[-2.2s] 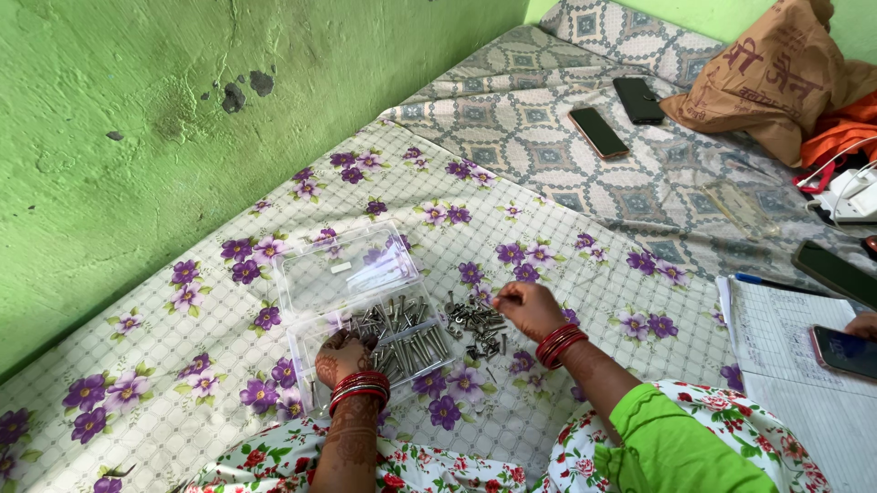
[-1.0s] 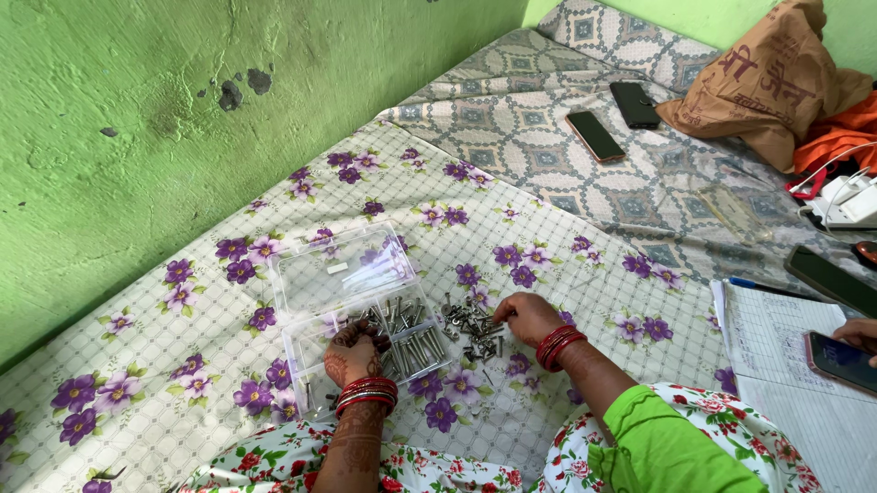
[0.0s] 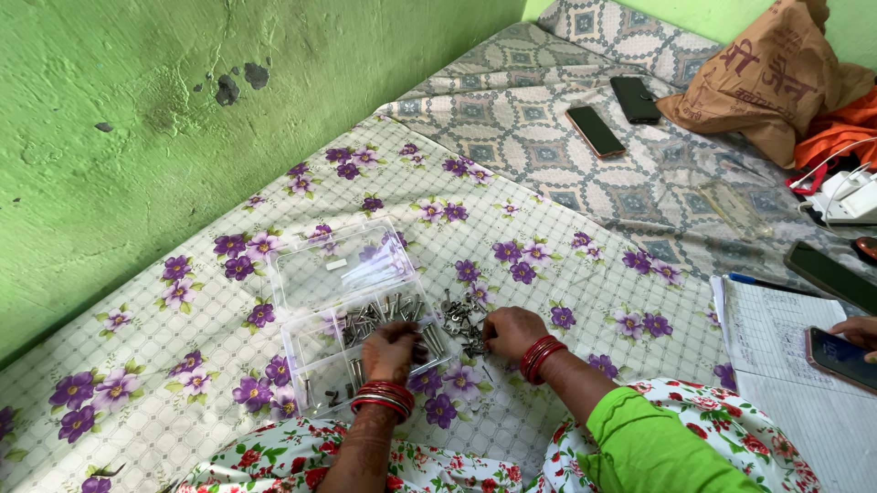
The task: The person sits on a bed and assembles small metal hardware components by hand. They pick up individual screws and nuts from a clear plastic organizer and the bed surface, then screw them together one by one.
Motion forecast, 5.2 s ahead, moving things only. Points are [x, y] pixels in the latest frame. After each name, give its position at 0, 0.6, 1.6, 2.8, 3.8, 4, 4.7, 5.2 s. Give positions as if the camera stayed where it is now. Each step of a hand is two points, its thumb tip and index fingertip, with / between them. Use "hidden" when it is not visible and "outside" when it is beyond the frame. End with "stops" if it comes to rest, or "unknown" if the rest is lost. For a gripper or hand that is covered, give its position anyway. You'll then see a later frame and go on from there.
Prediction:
small metal screw: hidden [455, 334] [450, 335] [450, 333] [449, 332] [449, 332] [468, 350] hidden
left hand: [411, 332]/[414, 324] [448, 349]/[446, 340] [446, 340]/[444, 337] [441, 340]/[436, 332] [443, 340]/[442, 334] [443, 339]/[442, 334] [470, 360]/[467, 350] [476, 370]/[479, 363]
right hand: [490, 343]/[490, 342] [458, 340]/[457, 337] [455, 340]/[456, 327] [458, 333]/[456, 321] [459, 329]/[454, 326] [458, 327]/[454, 325] [462, 355]/[459, 349] [473, 370]/[468, 360]

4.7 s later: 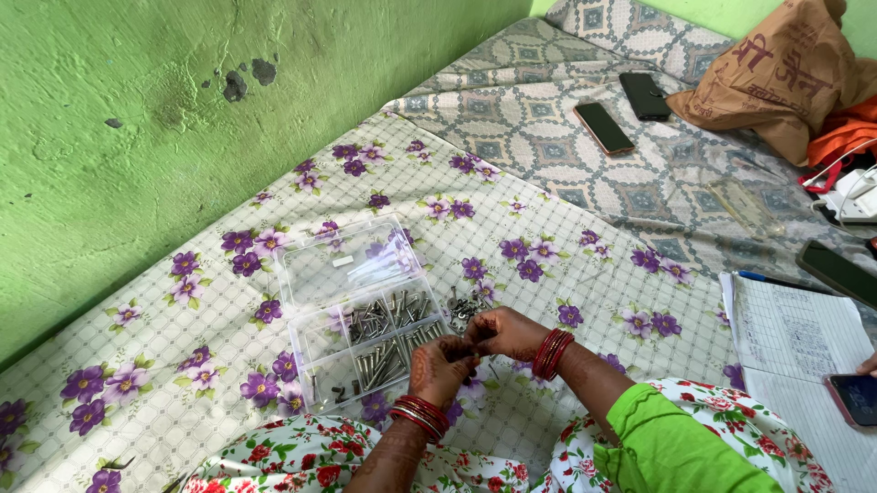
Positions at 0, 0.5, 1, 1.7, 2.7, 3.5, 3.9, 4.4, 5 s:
small metal screw: [476, 346] hidden hidden [495, 311] hidden hidden hidden hidden hidden
small metal screw: hidden hidden hidden hidden hidden [470, 324] [463, 330] [457, 342] [460, 341]
left hand: [477, 357]/[474, 347] [484, 367]/[486, 360] [474, 363]/[480, 351] [360, 323]/[361, 329] [402, 323]/[396, 313] [456, 342]/[450, 329] [460, 345]/[455, 338] [458, 342]/[456, 334] [464, 347]/[465, 339]
right hand: [469, 352]/[466, 346] [480, 367]/[475, 357] [479, 372]/[478, 363] [503, 303]/[502, 301] [505, 332]/[499, 324] [476, 328]/[486, 318] [470, 331]/[480, 320] [459, 351]/[459, 338] [461, 340]/[465, 328]

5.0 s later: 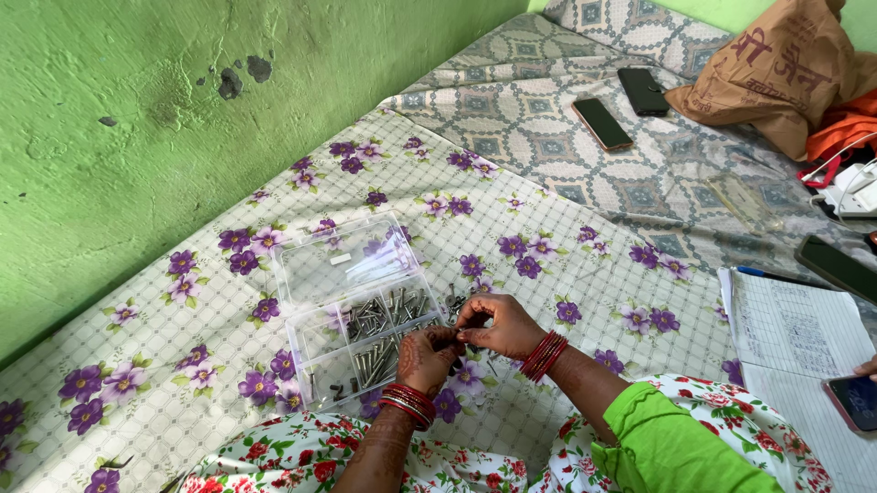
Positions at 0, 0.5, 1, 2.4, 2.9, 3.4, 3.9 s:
small metal screw: [458, 340] [462, 343] [473, 359] [500, 291] hidden hidden hidden
left hand: [461, 346]/[463, 338] [474, 355]/[473, 355] [483, 376]/[482, 378] [383, 324]/[376, 315] [396, 326]/[392, 314] [434, 343]/[430, 330] [443, 353]/[436, 338]
right hand: [458, 339]/[462, 327] [465, 347]/[472, 340] [470, 364]/[489, 356] [509, 292]/[510, 291] [503, 313]/[499, 310] [508, 311]/[501, 308] [508, 322]/[506, 319]

